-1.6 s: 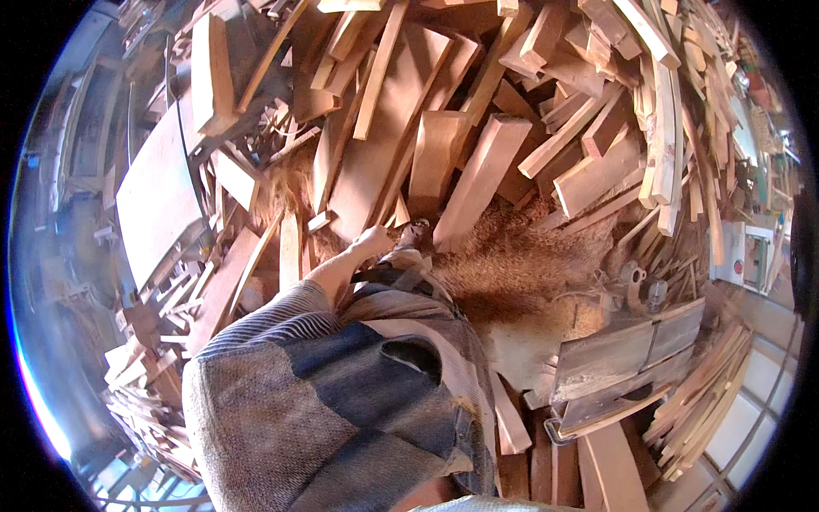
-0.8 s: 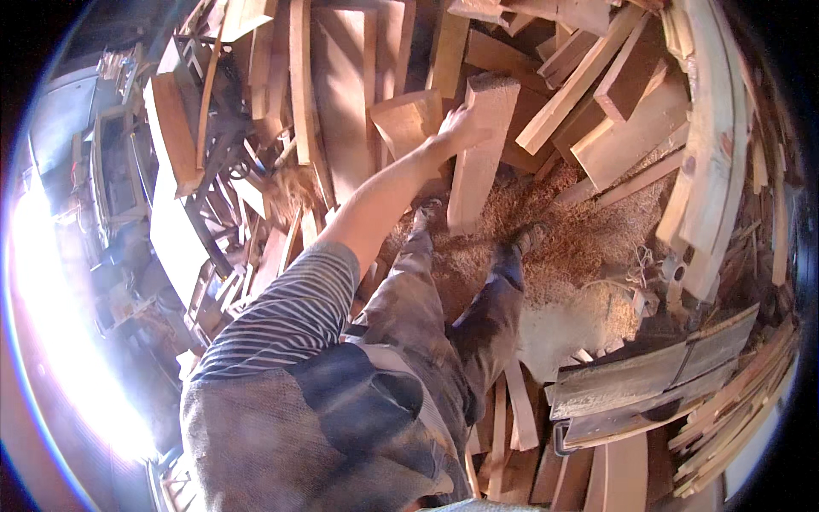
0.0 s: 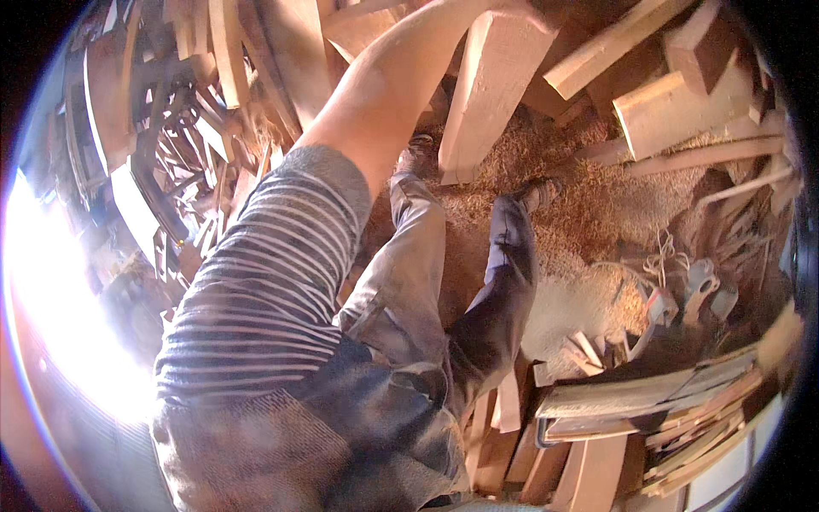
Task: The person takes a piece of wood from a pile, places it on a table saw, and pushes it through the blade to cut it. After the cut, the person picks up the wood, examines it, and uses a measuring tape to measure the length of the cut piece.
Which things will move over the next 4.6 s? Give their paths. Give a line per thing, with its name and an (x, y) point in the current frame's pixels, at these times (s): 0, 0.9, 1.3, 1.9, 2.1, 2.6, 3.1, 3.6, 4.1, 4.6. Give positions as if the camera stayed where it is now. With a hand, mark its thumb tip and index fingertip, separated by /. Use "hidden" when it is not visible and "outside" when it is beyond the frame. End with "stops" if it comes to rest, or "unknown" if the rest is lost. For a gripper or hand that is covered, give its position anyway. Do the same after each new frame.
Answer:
thick wooden plank: (493, 87) (445, 250) (452, 263) (430, 248) (427, 247) (413, 243) (395, 236) (407, 203) (426, 191) (412, 198)
left hand: (551, 37)/outside (410, 332)/(430, 327) (421, 356)/(446, 358) (402, 347)/(431, 339) (394, 337)/(424, 328) (368, 320)/(397, 306) (332, 296)/(352, 273) (365, 255)/(388, 212) (418, 227)/(444, 176) (391, 235)/(391, 171)
right hand: (493, 385)/(487, 385) (452, 350)/(457, 323) (451, 363)/(457, 347) (422, 341)/(436, 329) (414, 338)/(432, 325) (383, 325)/(406, 313) (344, 302)/(364, 301) (389, 316)/(408, 301) (342, 372)/(350, 367) (365, 370)/(371, 358)

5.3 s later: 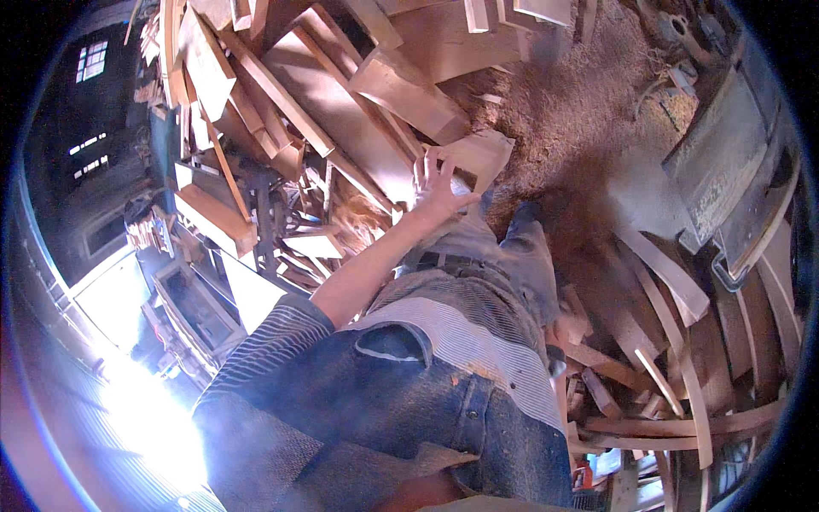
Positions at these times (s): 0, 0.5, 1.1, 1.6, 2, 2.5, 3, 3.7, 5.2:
thick wooden plank: (471, 163) (479, 155) (482, 162) (485, 176) (478, 166) (480, 155) (480, 157) (479, 155) (489, 179)
yellow tape measure: hidden (570, 326) (573, 319) (511, 182) (494, 203) (471, 230) (463, 228) (462, 226) hidden
left hand: (476, 198)/(452, 152) (491, 175)/(466, 132) (475, 169)/(465, 136) (466, 211)/(463, 178) (454, 183)/(446, 153) (451, 153)/(440, 121) (450, 154)/(438, 121) (447, 147)/(438, 116) (519, 246)/(520, 202)
right hand: (564, 323)/(559, 317) (607, 303)/(593, 302) (573, 317)/(578, 300) (509, 185)/(517, 179) (486, 213)/(500, 193) (471, 244)/(479, 230) (463, 240)/(470, 226) (460, 235)/(468, 217) (574, 291)/(574, 287)

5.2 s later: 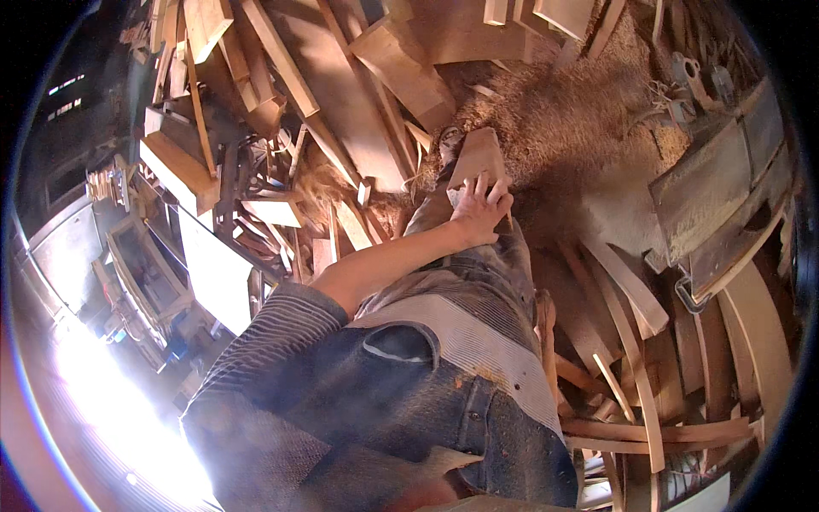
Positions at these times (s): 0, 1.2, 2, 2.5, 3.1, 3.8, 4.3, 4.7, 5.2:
thick wooden plank: (479, 166) (481, 164) (478, 163) (502, 170) (499, 169) (482, 172) (481, 170) (485, 167) (476, 181)
left hand: (496, 238)/(505, 194) (509, 233)/(519, 192) (504, 233)/(516, 192) (531, 232)/(553, 230) (517, 230)/(542, 235) (486, 236)/(513, 236) (481, 231)/(508, 230) (483, 209)/(490, 185) (486, 155)/(470, 169)
right hand: (538, 291)/(537, 287) (548, 302)/(550, 299) (545, 305)/(546, 304) (554, 308)/(556, 307) (555, 312)/(558, 312) (526, 311)/(528, 312) (536, 235)/(525, 231) (515, 195)/(493, 191) (508, 203)/(493, 206)

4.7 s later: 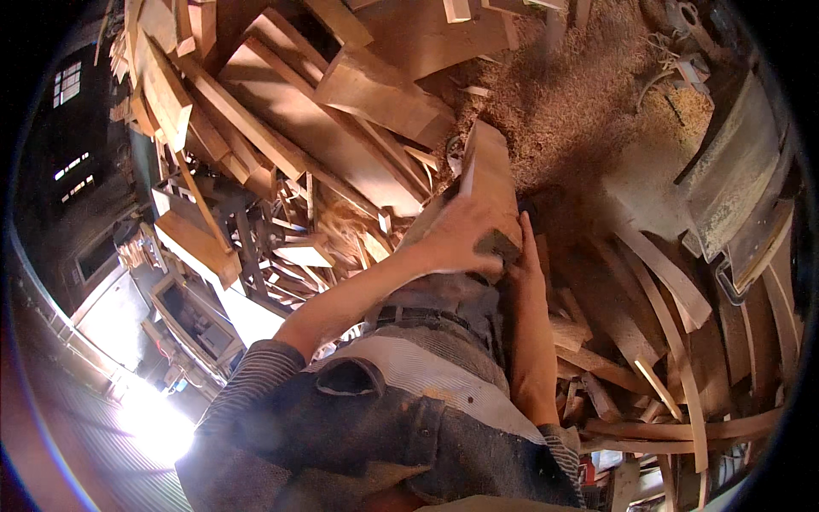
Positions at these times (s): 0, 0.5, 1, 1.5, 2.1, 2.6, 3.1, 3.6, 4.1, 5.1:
thick wooden plank: (489, 192) (485, 205) (505, 211) (684, 283) (700, 245) (714, 192) (715, 204) (715, 216) (715, 216) (692, 204)
left hand: (490, 250)/(493, 221) (488, 176)/(478, 190) (490, 178)/(501, 184) (650, 352)/(674, 308) (682, 263)/(668, 276) (512, 157)/(509, 155) (415, 173)/(412, 173) (447, 135)/(438, 130) (416, 166)/(409, 160) (739, 206)/(746, 149)
right hand: (527, 216)/(504, 213) (521, 227)/(508, 230) (542, 241)/(528, 239) (605, 478)/(647, 413) (615, 356)/(659, 356) (637, 272)/(678, 274) (622, 316)/(640, 324) (517, 322)/(528, 321) (554, 333)/(567, 335) (617, 299)/(655, 299)

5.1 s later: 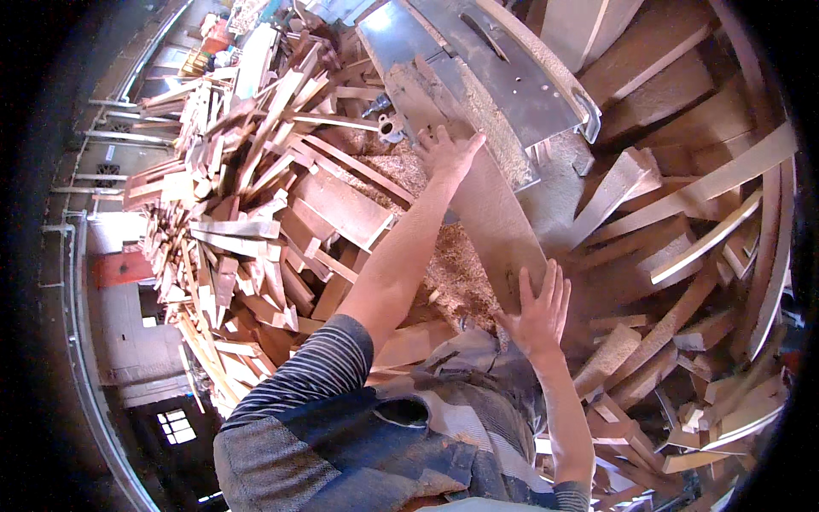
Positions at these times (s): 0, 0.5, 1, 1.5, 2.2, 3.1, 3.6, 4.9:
thick wooden plank: (480, 198) (468, 174) (453, 139) (449, 121) (446, 106) (397, 39) (387, 22) (460, 126)
left hand: (481, 140)/(437, 129) (468, 121)/(428, 115) (448, 86)/(413, 84) (448, 77)/(414, 74) (483, 111)/(445, 98) (448, 240)/(433, 234) (438, 231)/(424, 228) (468, 135)/(438, 127)
right hand: (502, 312)/(527, 269) (491, 289)/(500, 254) (465, 231)/(474, 198) (459, 217)/(469, 177) (465, 213)/(470, 167) (415, 81)/(413, 58) (400, 53)/(399, 31) (485, 237)/(489, 197)

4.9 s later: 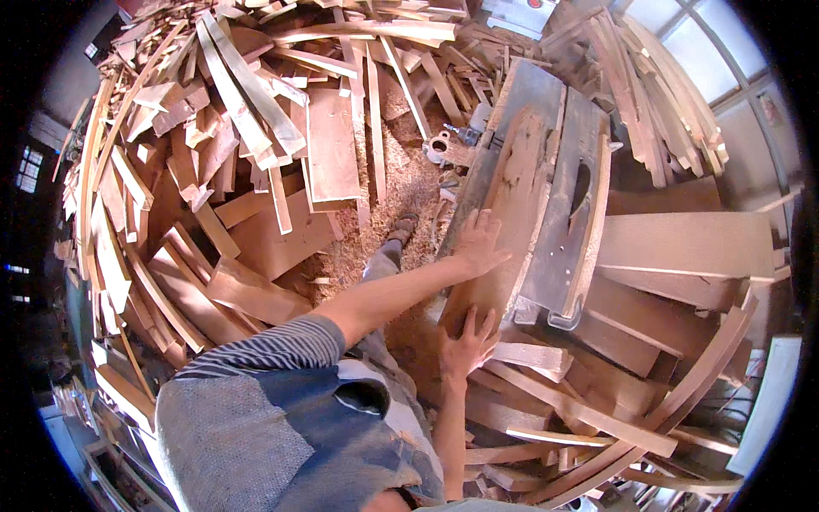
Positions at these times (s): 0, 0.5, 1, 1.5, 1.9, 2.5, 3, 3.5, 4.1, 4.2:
thick wooden plank: (502, 230) (471, 306) (480, 270) (497, 231) (510, 202) (542, 132) (541, 101) (541, 88) (535, 122) (526, 152)
left hand: (506, 254)/(494, 220) (508, 297)/(496, 256) (514, 260)/(504, 225) (528, 220)/(516, 187) (539, 179)/(528, 147) (485, 153)/(474, 133) (407, 254)/(397, 239) (405, 247)/(397, 232) (408, 250)/(404, 236) (430, 240)/(422, 222)
right hand: (444, 326)/(475, 306) (402, 405)/(428, 388) (409, 373)/(437, 354) (429, 335)/(455, 318) (450, 287)/(475, 267) (498, 186)/(520, 172) (522, 140)/(540, 127) (527, 131)/(551, 116) (507, 193)/(535, 169) (488, 235)/(519, 208)

